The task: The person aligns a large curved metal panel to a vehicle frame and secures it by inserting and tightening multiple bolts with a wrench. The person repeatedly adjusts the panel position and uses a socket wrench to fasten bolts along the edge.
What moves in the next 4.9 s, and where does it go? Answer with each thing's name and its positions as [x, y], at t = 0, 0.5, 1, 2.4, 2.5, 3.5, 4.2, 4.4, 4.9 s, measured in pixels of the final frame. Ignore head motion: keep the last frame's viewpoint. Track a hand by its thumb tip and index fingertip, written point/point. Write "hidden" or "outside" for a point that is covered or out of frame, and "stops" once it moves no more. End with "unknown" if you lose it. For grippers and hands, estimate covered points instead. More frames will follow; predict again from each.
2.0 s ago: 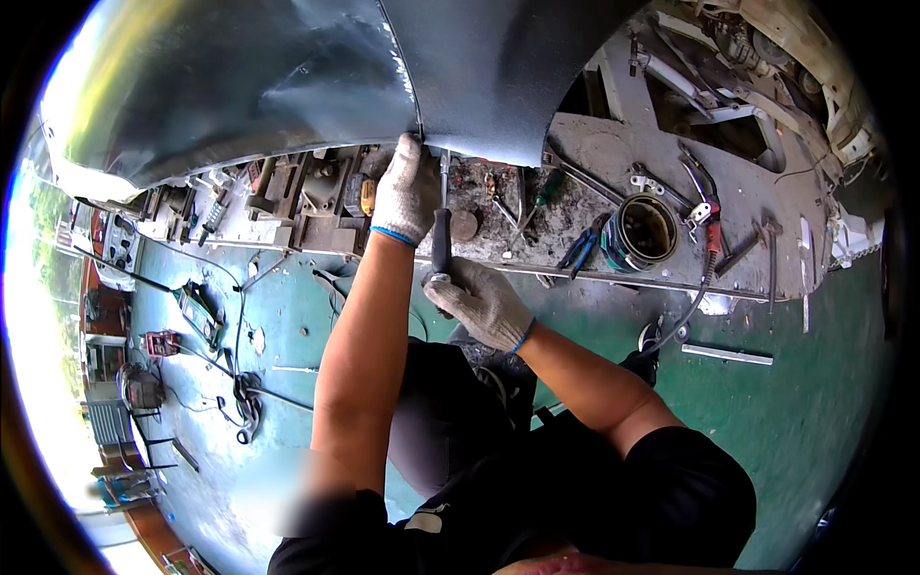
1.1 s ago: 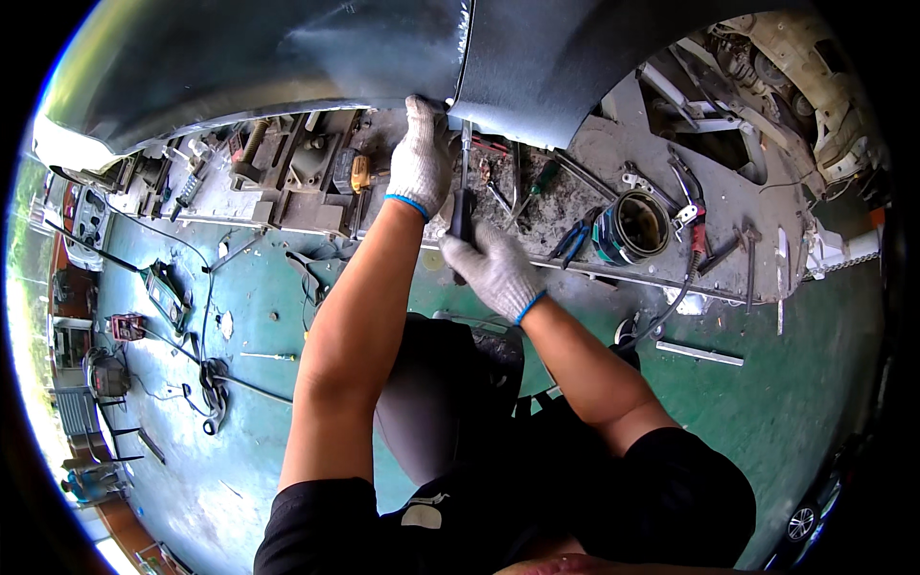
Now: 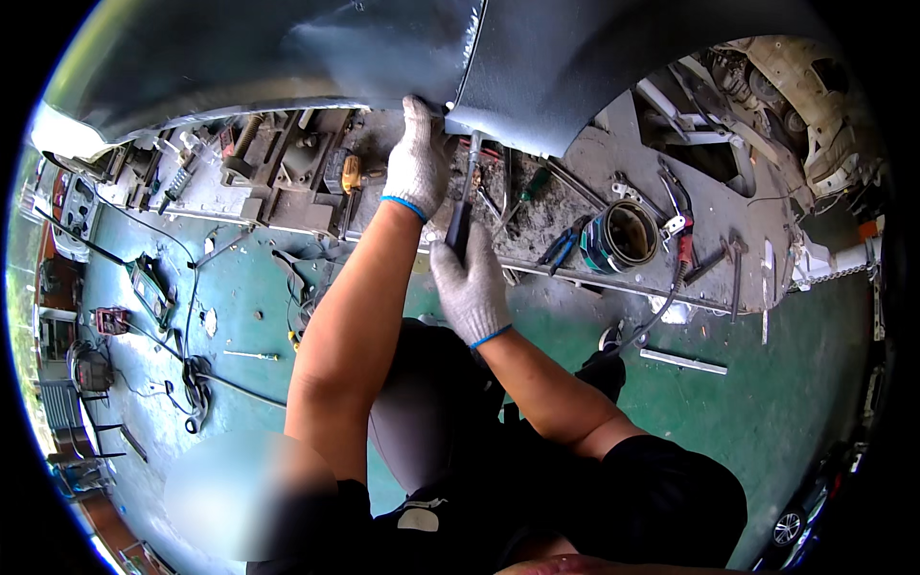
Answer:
black-handled socket wrench with extension: [460, 224] [522, 229] [515, 225] [514, 228] [521, 226] [535, 229] [538, 247] [568, 211] hidden
dark gray curved fender panel: [568, 60] [530, 112] [534, 122] [520, 87] [531, 87] [556, 81] [526, 74] [548, 59] [580, 33]
left hand: [401, 100]/[438, 96] [385, 94]/[427, 77] [391, 90]/[440, 95] [412, 84]/[466, 114] [413, 84]/[466, 117] [404, 91]/[453, 97] [366, 108]/[410, 95] [366, 107]/[411, 96] [387, 114]/[416, 92]
right hand: [435, 250]/[461, 216] [511, 248]/[507, 239] [511, 233]/[497, 218] [523, 244]/[518, 257] [511, 243]/[510, 234] [521, 245]/[542, 196] [527, 254]/[549, 234] [544, 219]/[564, 202] [518, 137]/[524, 120]

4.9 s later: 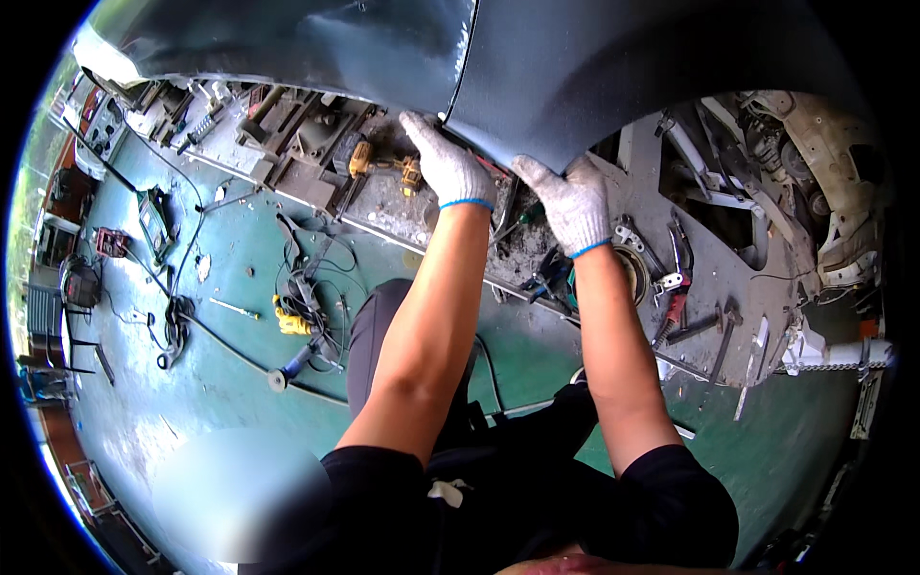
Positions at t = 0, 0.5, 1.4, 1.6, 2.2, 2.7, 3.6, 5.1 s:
black-handled socket wrench with extension: hidden hidden [562, 260] [558, 256] [466, 240] [458, 220] [446, 238] [443, 242]
dark gray curved fender panel: [582, 65] [610, 45] [659, 97] stops
left hand: [398, 112]/[436, 95] [405, 116]/[439, 101] [382, 109]/[419, 103] [408, 137]/[427, 140] [460, 293]/[450, 240] [443, 273]/[432, 206] [447, 265]/[428, 219] [420, 239]/[447, 264]
right hand: [520, 162]/[533, 145] [512, 171]/[521, 157] [542, 259]/[559, 262] [541, 259]/[551, 261] [460, 238]/[466, 235] [475, 214]/[451, 201] [441, 176]/[437, 183] [452, 201]/[443, 200]

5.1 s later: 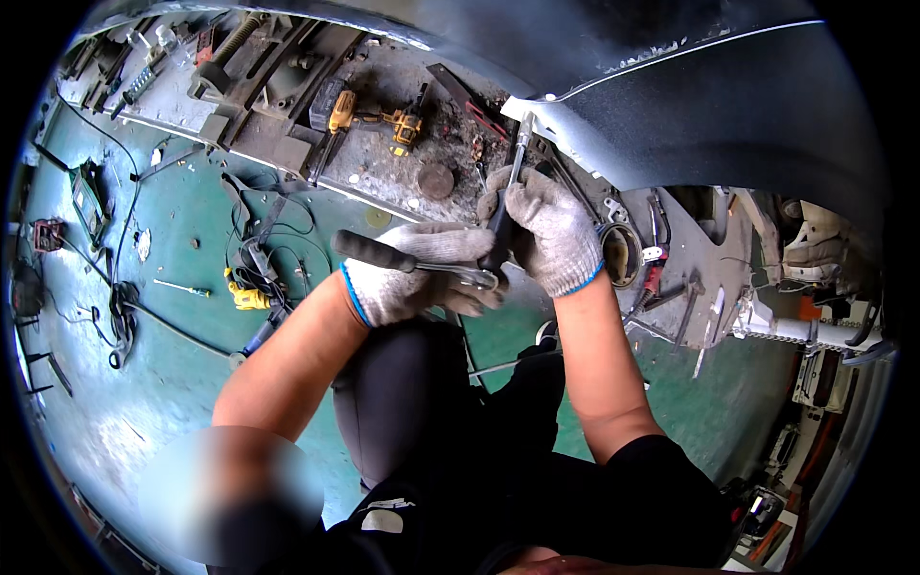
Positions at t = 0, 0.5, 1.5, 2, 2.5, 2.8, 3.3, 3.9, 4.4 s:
black-handled socket wrench with extension: [497, 234] [495, 239] [566, 254] [562, 254] [568, 253] [568, 257] [564, 257] [569, 257] [562, 250]
left hand: [473, 232]/[495, 257] [489, 268]/[458, 251] [574, 303]/[542, 275] [578, 296]/[547, 292] [573, 289]/[550, 295] [577, 293]/[550, 300] [573, 293]/[543, 301] [573, 296]/[546, 294] [574, 283]/[553, 280]
right hand: [511, 188]/[494, 182] [489, 187]/[492, 190] [595, 228]/[551, 224] [563, 220]/[552, 222] [572, 286]/[562, 253] [539, 325]/[548, 298] [539, 330]/[541, 303] [538, 329]/[541, 297] [531, 323]/[553, 293]

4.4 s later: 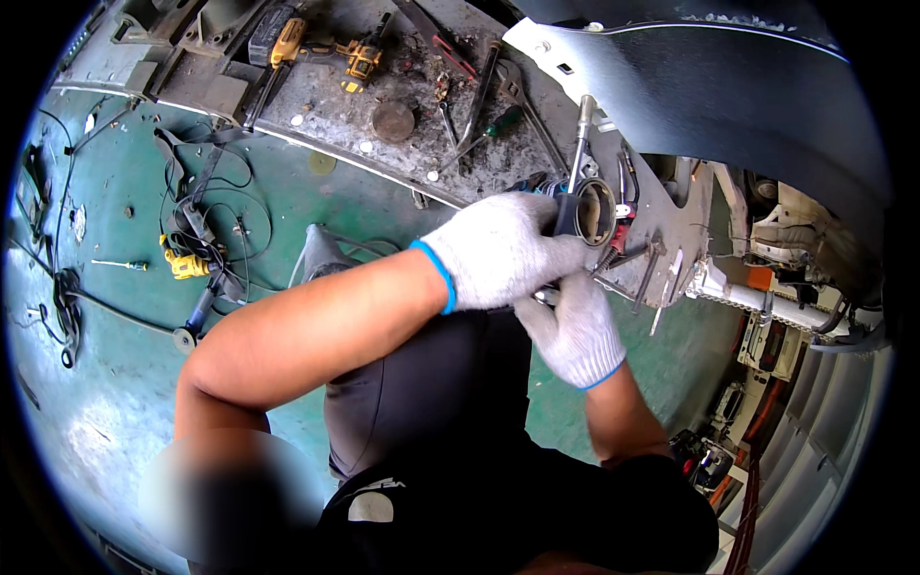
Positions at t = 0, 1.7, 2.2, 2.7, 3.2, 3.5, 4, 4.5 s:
black-handled socket wrench with extension: [566, 216] [538, 220] [537, 207] [536, 197] [542, 208] [536, 195] [533, 207] [539, 208]
dark gray curved fender panel: [740, 98] [765, 109] [801, 85] [839, 98] [785, 73] [737, 54] [692, 39] [683, 50]
left hand: [586, 259]/[554, 249] outside [489, 3]/[517, 2] [510, 27]/[518, 14] [531, 32]/[528, 2] [505, 21]/[506, 14] [510, 13]/outside [508, 16]/[505, 20]
right hand: [522, 297]/[548, 262] [495, 248]/[516, 199] [498, 279]/[494, 229] [503, 262]/[511, 210] [517, 250]/[551, 183] [512, 239]/[559, 175] [509, 225]/[564, 174] [511, 235]/[566, 183]

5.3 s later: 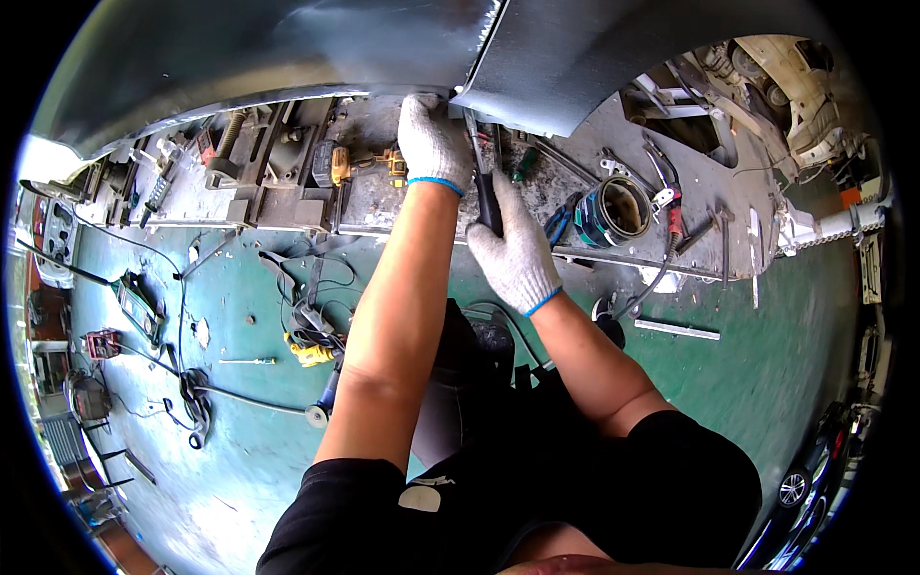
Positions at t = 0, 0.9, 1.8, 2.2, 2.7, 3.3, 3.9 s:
black-handled socket wrench with extension: [487, 201] [494, 190] [476, 185] [473, 202] [469, 194] [472, 188] [474, 201]
dark gray curved fender panel: [575, 50] [583, 43] [519, 72] outside outside outside outside
left hand: [430, 94]/[441, 79] [425, 93]/[436, 81] [416, 91]/[430, 81] [428, 100]/[434, 86] [414, 100]/[423, 88] stops
right hand: [474, 227]/[499, 171] [487, 224]/[472, 182] [469, 207]/[464, 173] [470, 213]/[487, 169] [468, 208]/[481, 164] [455, 210]/[465, 167] [475, 209]/[473, 170]

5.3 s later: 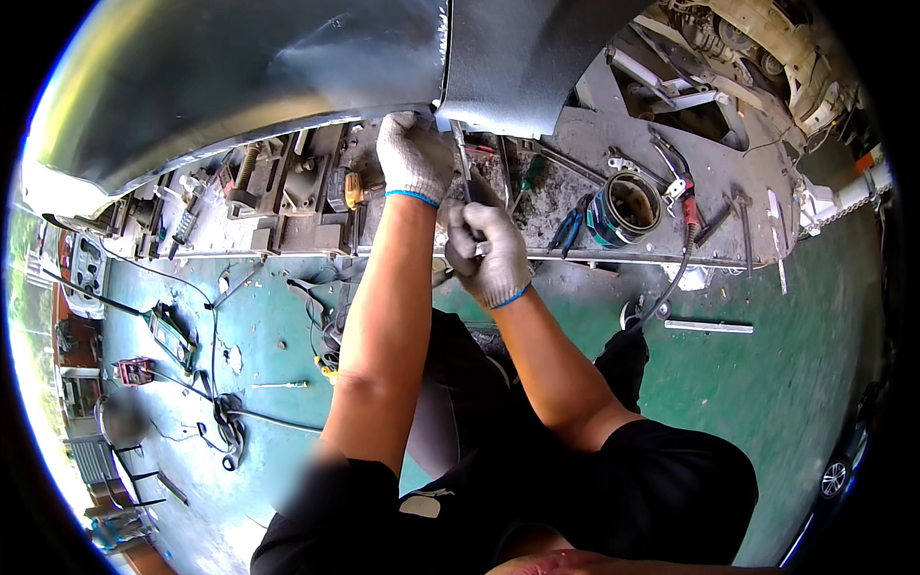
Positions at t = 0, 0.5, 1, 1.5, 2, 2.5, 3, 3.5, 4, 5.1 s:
black-handled socket wrench with extension: [473, 198] [472, 197] [453, 192] [453, 203] [556, 213] [549, 233] stops
dark gray curved fender panel: [517, 55] [512, 71] [502, 76] [491, 98] [500, 74] [518, 36] [522, 27] [493, 32] [402, 22] [309, 86]
left hand: [403, 112]/[412, 101] [400, 112]/[411, 101] [398, 115]/[407, 106] [393, 114]/[407, 107] [385, 113]/[404, 93] [371, 120]/[393, 96] [373, 113]/[392, 89] [364, 112]/[391, 88] [367, 96]/[396, 79] [410, 128]/[416, 120]
right hand: [464, 214]/[459, 192] [475, 206]/[460, 201] [444, 211]/[449, 169] [464, 214]/[450, 177] [547, 206]/[559, 194] [559, 72]/[542, 72] [533, 70]/[528, 73] [528, 109]/[529, 96] [553, 170]/[546, 165] [484, 117]/[473, 99]

